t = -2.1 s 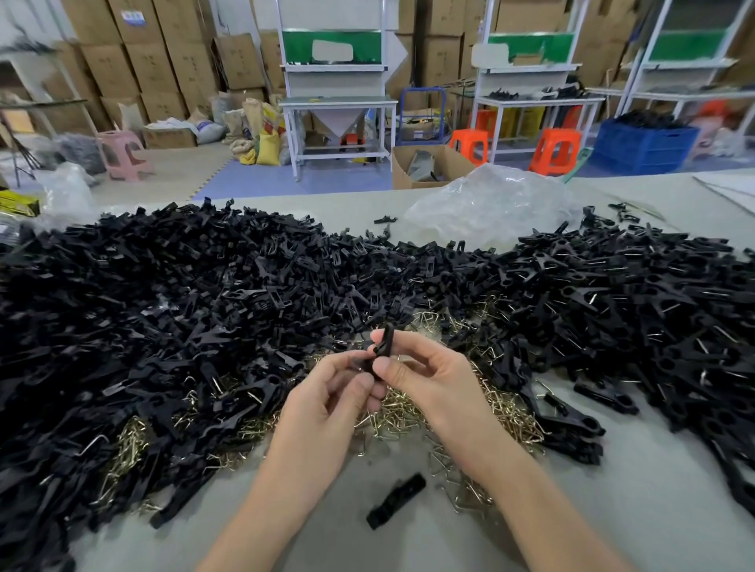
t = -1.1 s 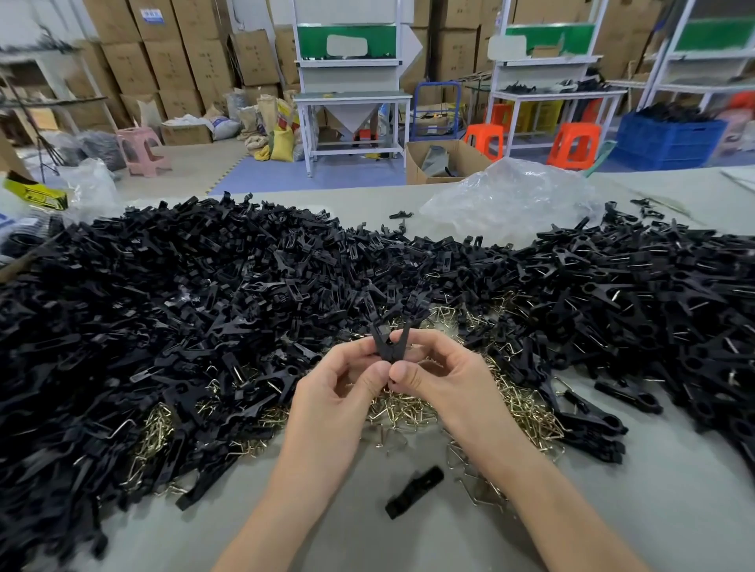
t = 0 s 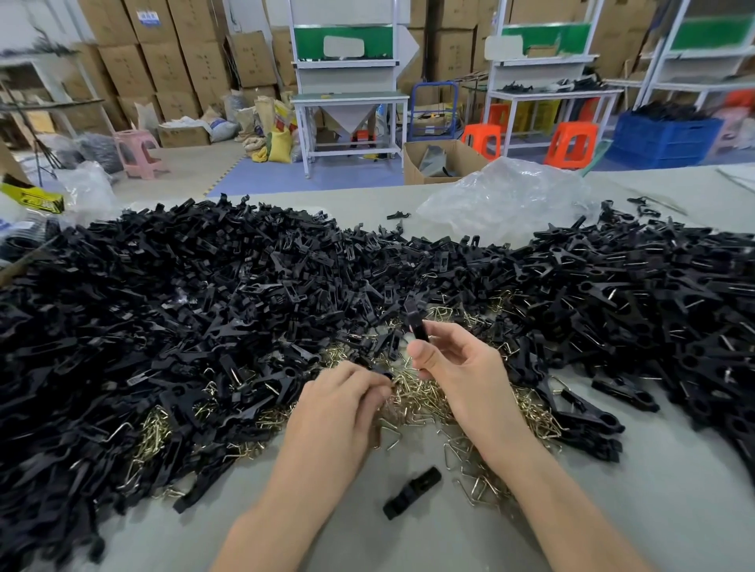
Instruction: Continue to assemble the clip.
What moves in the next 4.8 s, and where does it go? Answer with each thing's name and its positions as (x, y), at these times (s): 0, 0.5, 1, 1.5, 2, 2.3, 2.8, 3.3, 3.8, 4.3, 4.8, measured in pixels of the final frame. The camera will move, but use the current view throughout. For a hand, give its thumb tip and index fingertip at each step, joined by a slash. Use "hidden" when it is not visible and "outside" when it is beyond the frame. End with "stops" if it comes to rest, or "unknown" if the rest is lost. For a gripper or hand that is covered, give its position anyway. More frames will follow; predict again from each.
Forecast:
black plastic clip: (418, 328) (406, 330) (415, 326) (409, 328) (425, 319) (420, 318) (418, 333) (391, 359) (387, 364) (355, 392) (359, 390)
brass wire spring: (390, 397) (379, 361) (378, 368) (382, 366) (375, 360) (371, 357) (365, 352) (369, 352) (369, 357) hidden hidden
left hand: (385, 386)/(390, 385) (368, 360)/(372, 368) (380, 372)/(382, 340) (375, 366)/(389, 347) (403, 379)/(401, 341) (391, 362)/(400, 363) (352, 356)/(362, 359) (366, 355)/(368, 370) (367, 366)/(366, 380) (401, 393)/(408, 370) (397, 388)/(399, 387)
right hand: (408, 341)/(409, 328) (397, 346)/(387, 336) (409, 345)/(396, 337) (401, 346)/(388, 332) (417, 334)/(397, 330) (418, 335)/(396, 330) (400, 349)/(410, 329) (379, 382)/(383, 353) (380, 384)/(386, 353) (374, 405)/(342, 389) (360, 422)/(351, 337)

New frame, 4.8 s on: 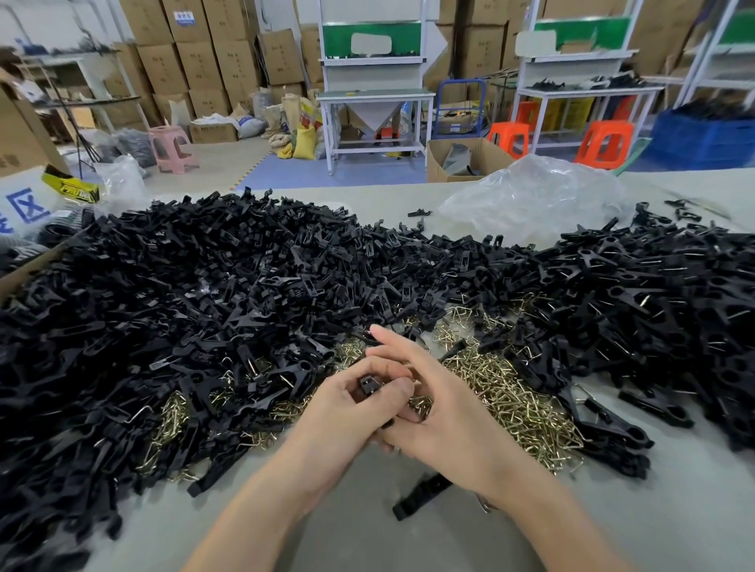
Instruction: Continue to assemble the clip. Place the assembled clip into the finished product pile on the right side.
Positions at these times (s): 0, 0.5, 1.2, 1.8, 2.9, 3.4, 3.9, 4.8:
black plastic clip: (373, 387) (390, 363) hidden hidden hidden hidden hidden hidden
black plastic clip: hidden hidden hidden (342, 304) (376, 324) (446, 324) (424, 343) (406, 344)
left hand: (411, 387)/(414, 386) (410, 370)/(416, 355) (328, 356)/(316, 323) (347, 323)/(340, 286) (380, 334)/(372, 350) (326, 326)/(320, 308) (367, 351)/(379, 315) (389, 355)/(397, 350)
right hand: (373, 420)/(367, 333) (378, 399)/(376, 357) (456, 318)/(456, 290) (448, 327)/(444, 298) (394, 354)/(400, 300) (462, 311)/(449, 306) (421, 336)/(407, 324) (400, 362)/(397, 326)

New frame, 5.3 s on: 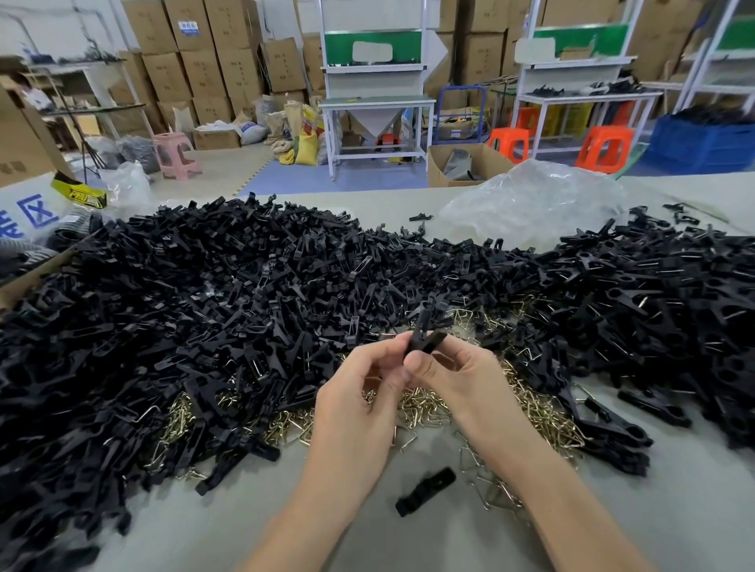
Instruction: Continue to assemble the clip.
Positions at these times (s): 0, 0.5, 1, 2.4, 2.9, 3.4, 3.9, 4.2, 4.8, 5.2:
black plastic clip: (422, 337) (440, 329) (428, 332) (397, 363) (396, 363) (400, 365) (364, 384) (375, 397) (378, 382) (625, 198)
brass wire spring: hidden (407, 397) (390, 358) (384, 362) (385, 362) hidden hidden hidden hidden hidden
left hand: (408, 360)/(414, 334) (408, 401)/(405, 390) (379, 358)/(391, 350) (376, 348)/(379, 356) (377, 347)/(379, 358) (397, 359)/(399, 358) (418, 393)/(435, 396) (412, 369)/(421, 383) (420, 377)/(425, 380) (400, 359)/(405, 342)
right hand: (404, 353)/(392, 339) (419, 343)/(421, 328) (412, 351)/(399, 332) (391, 385)/(387, 340) (395, 382)/(385, 342) (402, 374)/(394, 341) (377, 401)/(352, 377) (368, 420)/(356, 346) (380, 414)/(366, 375) (574, 202)/(547, 224)

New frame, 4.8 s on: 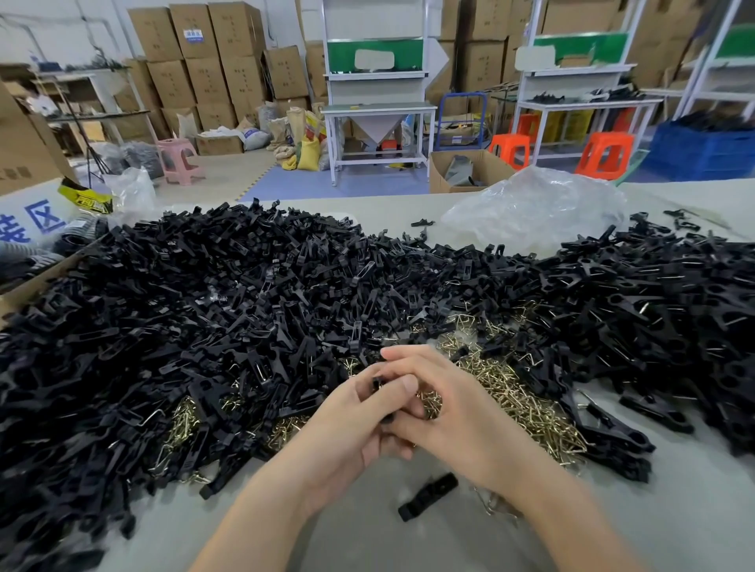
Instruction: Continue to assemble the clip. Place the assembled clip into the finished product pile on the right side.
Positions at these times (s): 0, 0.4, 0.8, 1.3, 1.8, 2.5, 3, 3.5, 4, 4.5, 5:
black plastic clip: (381, 387) (625, 206) hidden hidden hidden hidden hidden hidden hidden hidden hidden
black plastic clip: hidden hidden hidden hidden (380, 350) (420, 333) (408, 343) (415, 337) (394, 348) (399, 350) (437, 331)
left hand: (423, 381)/(428, 385) (403, 363)/(408, 347) (363, 346)/(357, 320) (379, 335)/(369, 325) (381, 339)/(405, 331) (302, 317)/(335, 352) (376, 346)/(375, 311) (383, 346)/(398, 332) (381, 349)/(392, 328) (388, 357)/(394, 358) (424, 411)/(411, 393)
right hand: (383, 418)/(370, 380) (575, 209)/(548, 231) (456, 332)/(451, 304) (450, 338)/(442, 309) (395, 370)/(389, 323) (416, 347)/(417, 329) (412, 351)/(404, 337) (412, 347)/(404, 333) (399, 364)/(388, 346) (396, 375)/(400, 359) (427, 344)/(433, 318)

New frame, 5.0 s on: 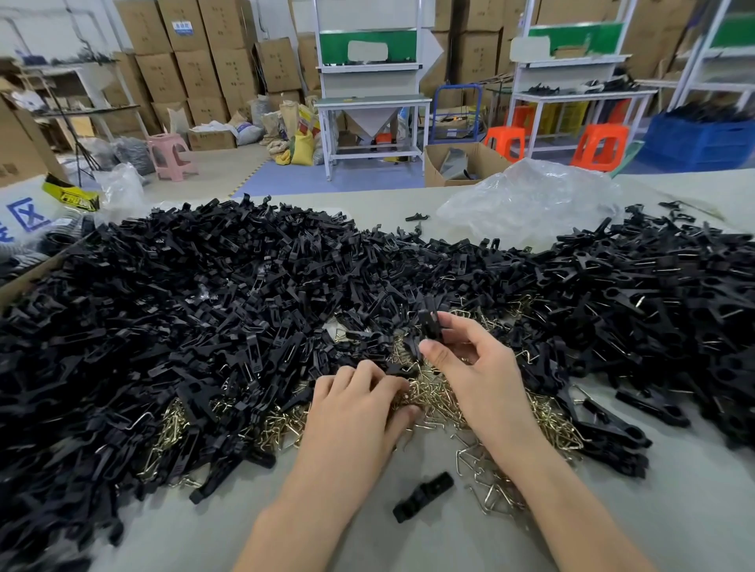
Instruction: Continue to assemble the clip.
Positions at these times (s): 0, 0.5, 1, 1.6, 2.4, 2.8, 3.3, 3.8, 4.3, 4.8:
black plastic clip: (431, 328) (414, 328) (402, 347) (414, 335) (400, 359) (400, 366) (373, 381) (374, 379) (390, 371) hidden
brass wire spring: hidden (393, 361) (393, 359) (406, 349) (385, 360) (390, 368) hidden hidden hidden hidden
left hand: (418, 409)/(406, 390) (391, 364)/(384, 375) (386, 357)/(399, 354) (406, 364)/(408, 351) (371, 347)/(378, 360) (382, 359)/(386, 370) (421, 377)/(419, 356) (415, 366)/(420, 381) (418, 372)/(429, 375) (365, 360)/(365, 338)
right hand: (421, 341)/(426, 315) (405, 353)/(405, 325) (396, 370)/(391, 333) (411, 358)/(409, 327) (405, 372)/(395, 340) (405, 376)/(392, 343) (383, 400)/(365, 381) (388, 400)/(369, 343) (387, 403)/(373, 368) (519, 257)/(511, 251)

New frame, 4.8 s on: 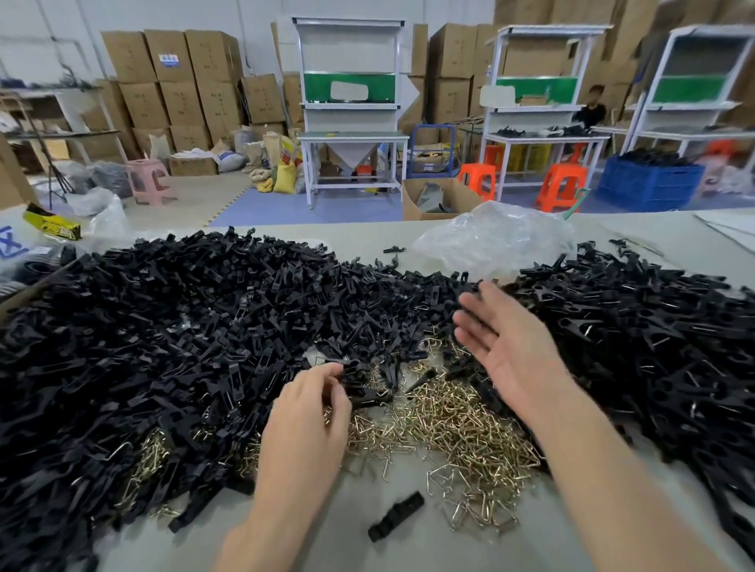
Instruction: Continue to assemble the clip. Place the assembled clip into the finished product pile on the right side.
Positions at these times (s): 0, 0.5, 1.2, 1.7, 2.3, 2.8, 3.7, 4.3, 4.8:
black plastic clip: hidden (374, 398) (370, 398) (386, 369) (397, 368) (381, 367) (364, 387) (366, 393) (366, 395)
left hand: (343, 386)/(343, 366) (355, 405)/(344, 391) (365, 396)/(370, 383) (351, 375)/(342, 346) (350, 376)/(351, 366) (370, 388)/(377, 360) (352, 377)/(363, 373) stops
right hand: (479, 291)/(474, 286) (379, 397)/(374, 382) (375, 398)/(359, 374) (375, 389)/(382, 354) (387, 374)/(383, 351) (383, 380)/(380, 353) (360, 399)/(360, 363) (361, 399)/(360, 367) (360, 406)/(359, 381)

